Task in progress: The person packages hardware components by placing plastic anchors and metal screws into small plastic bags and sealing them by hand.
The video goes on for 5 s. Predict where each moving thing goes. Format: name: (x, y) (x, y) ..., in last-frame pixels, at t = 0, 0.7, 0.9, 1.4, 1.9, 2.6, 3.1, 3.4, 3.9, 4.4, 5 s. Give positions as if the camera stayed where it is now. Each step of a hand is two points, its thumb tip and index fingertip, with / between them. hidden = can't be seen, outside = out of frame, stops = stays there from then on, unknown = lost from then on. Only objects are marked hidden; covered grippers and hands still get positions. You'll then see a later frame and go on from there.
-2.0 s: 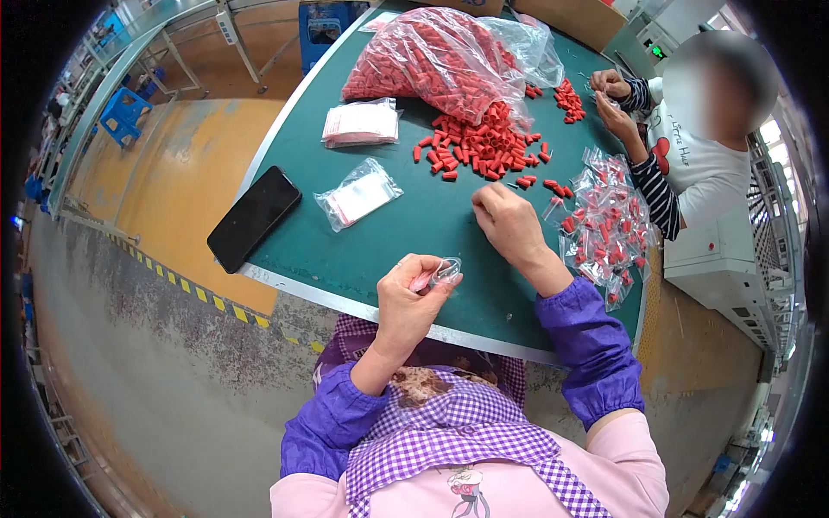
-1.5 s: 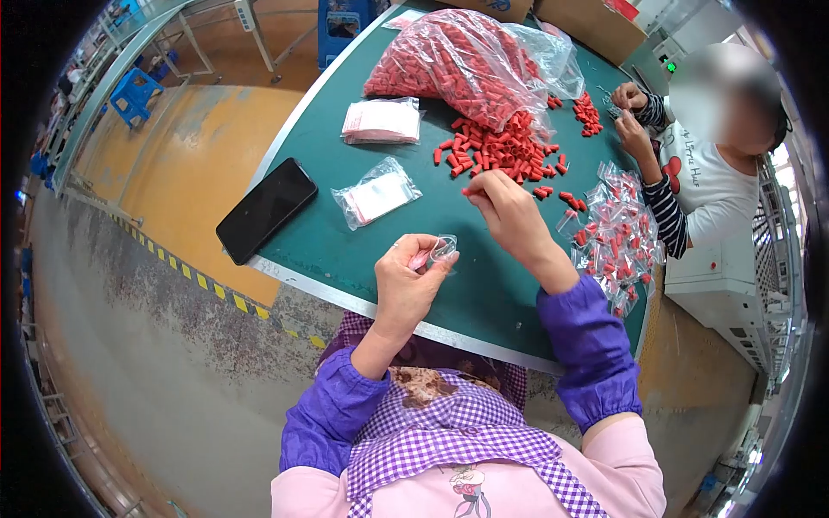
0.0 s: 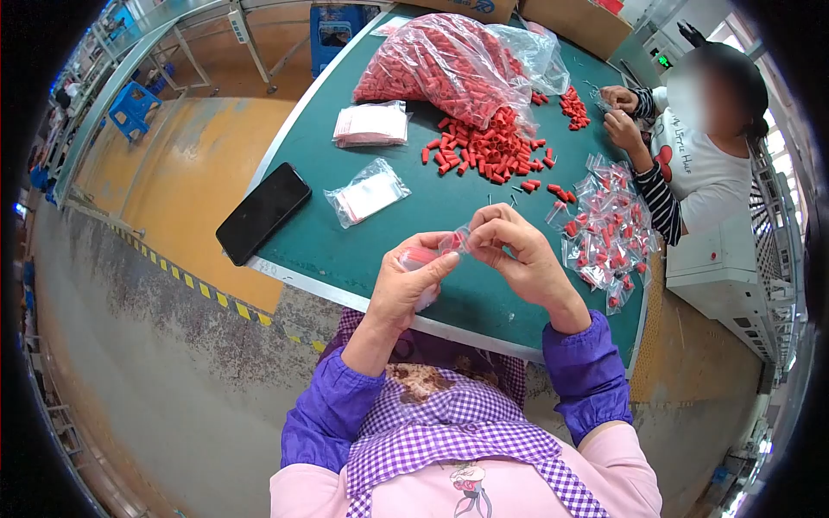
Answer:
stack of small zip bags: (418, 268) (427, 270) (427, 272) (442, 271) (453, 275) (462, 280) (450, 291) (446, 283) (435, 275) (435, 286) (445, 277)
small clear zip bag: (456, 241) (468, 255) (474, 256) (482, 265) (497, 266) hidden hidden hidden hidden hidden hidden
small clear zip bag: hidden hidden hidden hidden hidden hidden (481, 290) (481, 284) (472, 276) (477, 282) (468, 272)
red plastic anchor: (456, 242) (473, 261) (482, 261) (490, 267) (508, 269) hidden hidden hidden hidden hidden hidden
small metal screws: (516, 196) (516, 196) (516, 196) (516, 196) (516, 196) (516, 196) (516, 196) (516, 196) (513, 196) (506, 213) (494, 242)
left hand: (448, 254)/(450, 236) (460, 250)/(457, 245) (458, 254)/(455, 249) (470, 257)/(470, 256) (479, 262)/(476, 259) (451, 243)/(465, 231) (468, 263)/(473, 255) (468, 260)/(470, 257) (463, 256)/(457, 260) (465, 268)/(465, 268) (473, 269)/(462, 265)
right hand: (475, 252)/(474, 245) (488, 247)/(483, 244) (489, 248)/(484, 247) (486, 255)/(487, 256) (510, 255)/(507, 257) (469, 275)/(467, 274) (485, 272)/(479, 279) (490, 249)/(487, 252) (516, 204)/(521, 189) (520, 196)/(519, 193) (495, 250)/(495, 239)

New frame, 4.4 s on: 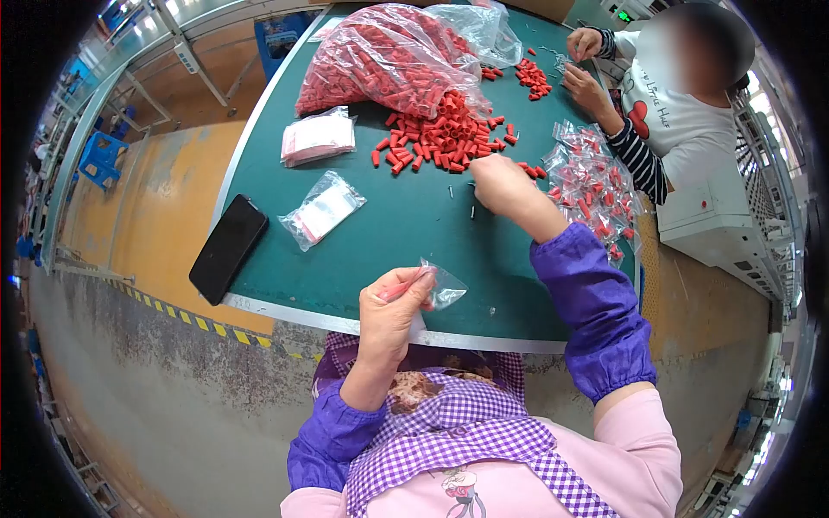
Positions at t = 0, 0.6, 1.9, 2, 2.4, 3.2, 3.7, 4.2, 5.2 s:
stack of small zip bags: (399, 298) (410, 286) (375, 273) (374, 272) (373, 266) (392, 277) (394, 282) (392, 280) (416, 280)
small clear zip bag: (443, 286) (433, 276) (398, 256) (399, 255) (396, 250) (411, 264) (434, 272) (444, 265) (548, 233)
red plastic anchor: hidden hidden hidden (402, 162) (409, 187) (428, 237) (441, 272) (449, 273) hidden
small metal screws: (467, 205) (453, 243) hidden hidden hidden hidden hidden hidden hidden
left hand: (428, 274)/(428, 274) (438, 272)/(426, 270) (404, 261)/(395, 246) (405, 260)/(394, 245) (401, 253)/(390, 241) (419, 261)/(411, 244) (426, 260)/(429, 245) (430, 269)/(428, 262) (408, 241)/(423, 228)
right hand: (483, 182)/(481, 179) (454, 251)/(454, 239) (405, 158)/(397, 151) (409, 161)/(402, 156) (410, 192)/(410, 180) (420, 260)/(421, 250) (445, 247)/(438, 248) (454, 246)/(451, 254) (542, 228)/(546, 220)

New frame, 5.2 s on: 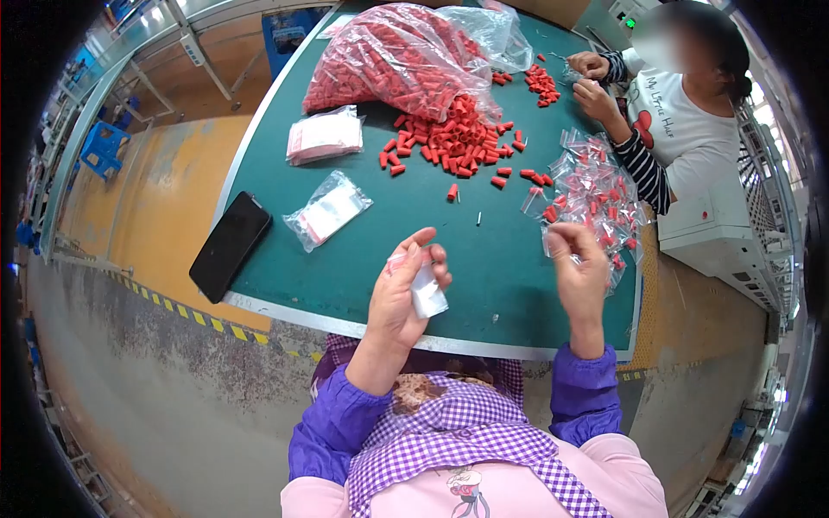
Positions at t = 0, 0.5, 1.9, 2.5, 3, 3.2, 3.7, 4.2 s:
stack of small zip bags: (422, 285) (421, 286) (431, 225) (446, 229) (455, 224) (454, 225) (450, 226) (444, 233)
small clear zip bag: hidden (433, 275) (465, 227) (470, 204) (473, 201) (474, 201) (472, 200) (470, 222)
clear plastic bag of screws: (495, 38) (495, 38) (480, 28) (478, 29) (489, 45) stops
left hand: (416, 245)/(430, 233) (399, 243)/(424, 229) (462, 211)/(460, 213) (472, 211)/(467, 211) (472, 213)/(468, 210) (471, 213)/(467, 210) (469, 210)/(464, 207) (468, 222)/(468, 215)
right hand: (549, 237)/(553, 229) (443, 258)/(440, 261) (502, 46)/(498, 41) (451, 66)/(444, 62) (498, 60)/(489, 62) (483, 50)/(473, 52) (470, 34)/(461, 37) (503, 31)/(498, 36)

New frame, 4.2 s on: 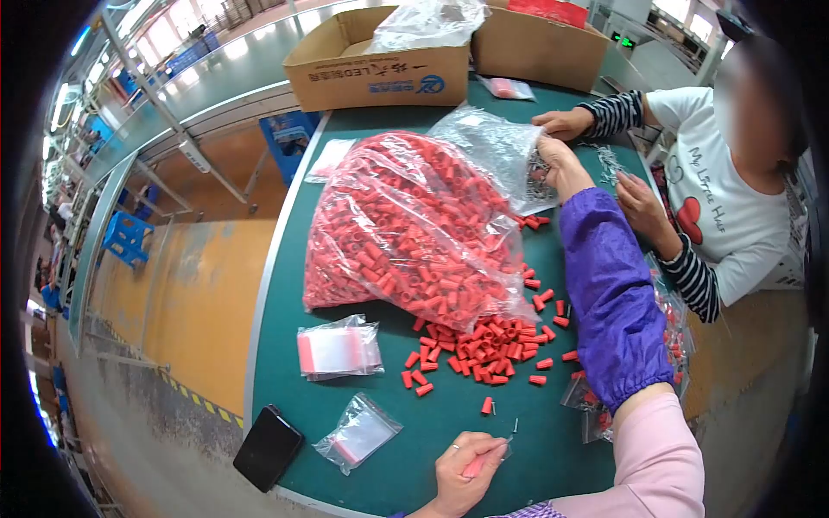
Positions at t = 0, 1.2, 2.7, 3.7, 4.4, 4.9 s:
stack of small zip bags: (475, 465) (456, 487) (431, 517) (438, 504) (427, 504) (412, 486)
small clear zip bag: (503, 449) (492, 486) (462, 517) (456, 508) (445, 498) (425, 480)
handful of metal screws: hidden (520, 444) (515, 485) stops
small metal screws: hidden hidden (483, 454) (458, 514) hidden hidden
left hand: (500, 448)/(501, 443) (484, 476)/(485, 464) (467, 509)/(460, 508) (470, 500)/(456, 496) (458, 498)/(446, 494) (436, 480)/(421, 473)
right hand: (524, 132)/(518, 141) (503, 413)/(511, 407) (502, 456)/(489, 449) outside/(465, 509) (431, 399)/(423, 393) (419, 504)/(416, 496)

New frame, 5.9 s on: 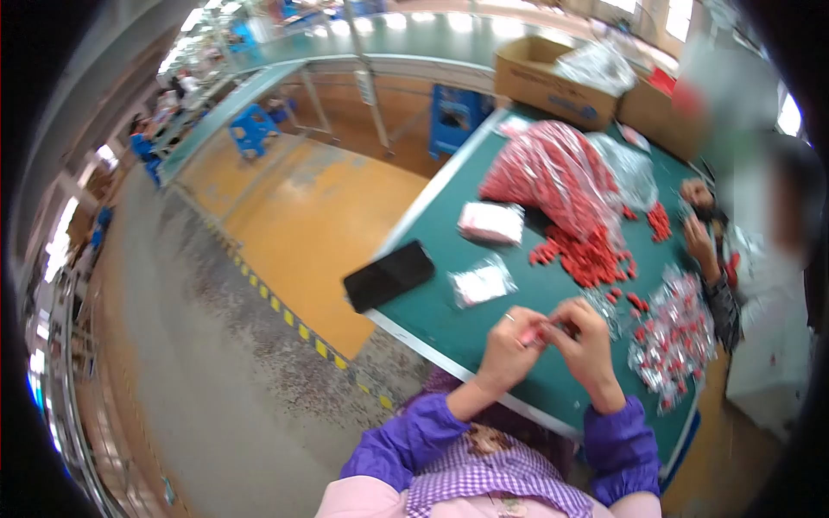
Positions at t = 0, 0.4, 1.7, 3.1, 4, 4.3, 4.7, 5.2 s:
stack of small zip bags: (528, 337) (528, 334) (523, 351) (542, 365) (531, 369) (533, 372) (529, 366) (527, 370)
small clear zip bag: (543, 334) (541, 333) (563, 349) hidden hidden hidden hidden hidden
left hand: (542, 334)/(541, 319) (551, 334)/(545, 321) (552, 345)/(551, 342) (547, 335)/(553, 327) (554, 354)/(555, 351) (556, 358)/(559, 358) (559, 362)/(554, 363) (559, 376)/(552, 371)
right hand: (545, 328)/(552, 320) (542, 348)/(543, 339) (581, 343)/(578, 341) (573, 363)/(576, 360) (563, 362)/(559, 364) (582, 360)/(577, 360) (612, 343)/(616, 338) (608, 349)/(612, 346)

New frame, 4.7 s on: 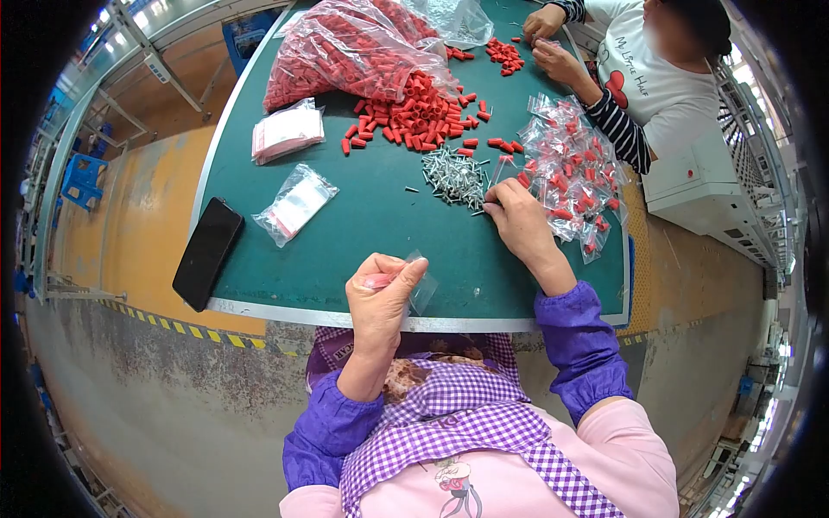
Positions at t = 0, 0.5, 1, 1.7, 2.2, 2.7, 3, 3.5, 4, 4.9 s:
stack of small zip bags: (382, 282) (384, 287) (392, 283) (391, 282) (390, 278) (392, 270) (390, 271) (371, 267) (347, 254) (352, 259)
small clear zip bag: (420, 284) (420, 281) (423, 267) (420, 264) (418, 259) (416, 255) (408, 257) (391, 248) (366, 236) (385, 244)
red plastic anchor: hidden hidden hidden hidden hidden hidden hidden (402, 135) (359, 205) (386, 245)
small metal screws: (479, 212) (476, 216) (476, 218) (469, 218) (458, 208) (420, 246) (407, 253) hidden hidden hidden
left hand: (419, 262)/(414, 264) (428, 277)/(417, 275) (432, 270)/(419, 265) (426, 269)/(413, 264) (424, 265)/(410, 259) (421, 257)/(408, 250) (417, 258)/(404, 251) (398, 253)/(386, 248) (370, 238)/(358, 233) (379, 239)/(381, 222)
right hand: (489, 205)/(492, 197) (487, 213)/(491, 208) (482, 225)/(484, 219) (467, 225)/(468, 225) (459, 214)/(457, 213) (434, 252)/(430, 241) (424, 256)/(417, 241) (402, 140)/(409, 130) (365, 212)/(363, 198) (409, 212)/(409, 193)

